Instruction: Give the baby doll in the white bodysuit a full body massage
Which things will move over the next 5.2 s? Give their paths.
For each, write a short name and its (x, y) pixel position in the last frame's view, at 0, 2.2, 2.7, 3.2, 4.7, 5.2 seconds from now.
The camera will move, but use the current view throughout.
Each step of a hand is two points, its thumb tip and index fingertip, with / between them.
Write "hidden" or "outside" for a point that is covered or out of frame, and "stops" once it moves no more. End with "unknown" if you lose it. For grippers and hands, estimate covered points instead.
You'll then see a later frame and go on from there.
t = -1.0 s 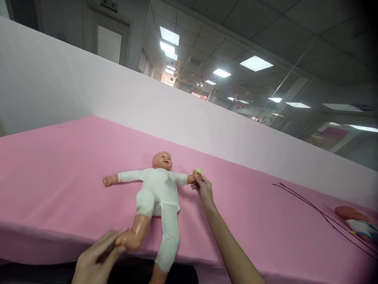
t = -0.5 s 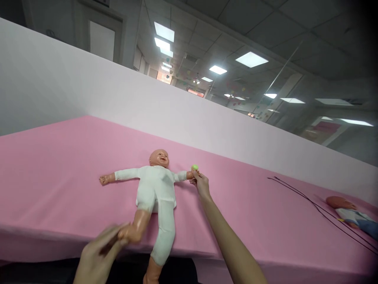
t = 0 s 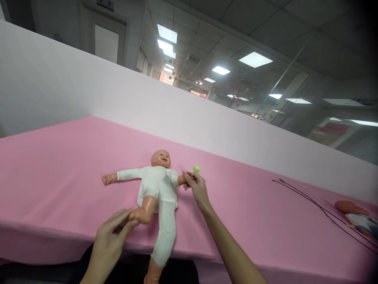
left hand: (139, 217)/(140, 212) (125, 186)/(121, 173) (126, 177)/(120, 173) (145, 163)/(141, 162) (132, 155)/(132, 160) (154, 177)/(155, 175)

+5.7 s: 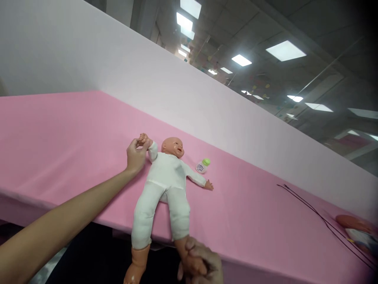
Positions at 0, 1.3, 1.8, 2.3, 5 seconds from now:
left hand: (149, 142)/(146, 144) (156, 148)/(155, 144) (134, 140)/(131, 137) (138, 142)/(139, 136) (170, 155)/(167, 159)
right hand: (195, 274)/(194, 244) (187, 201)/(186, 192) outside (211, 243)/(195, 225) unknown

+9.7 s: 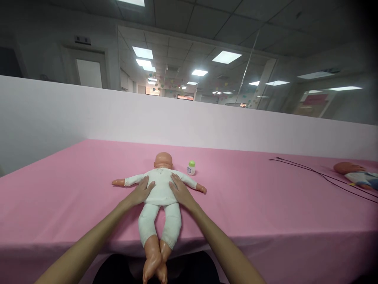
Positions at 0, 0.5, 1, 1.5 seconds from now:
right hand: (169, 183)/(170, 175) (164, 179)/(159, 169) (178, 179)/(179, 181) (183, 178)/(181, 180)

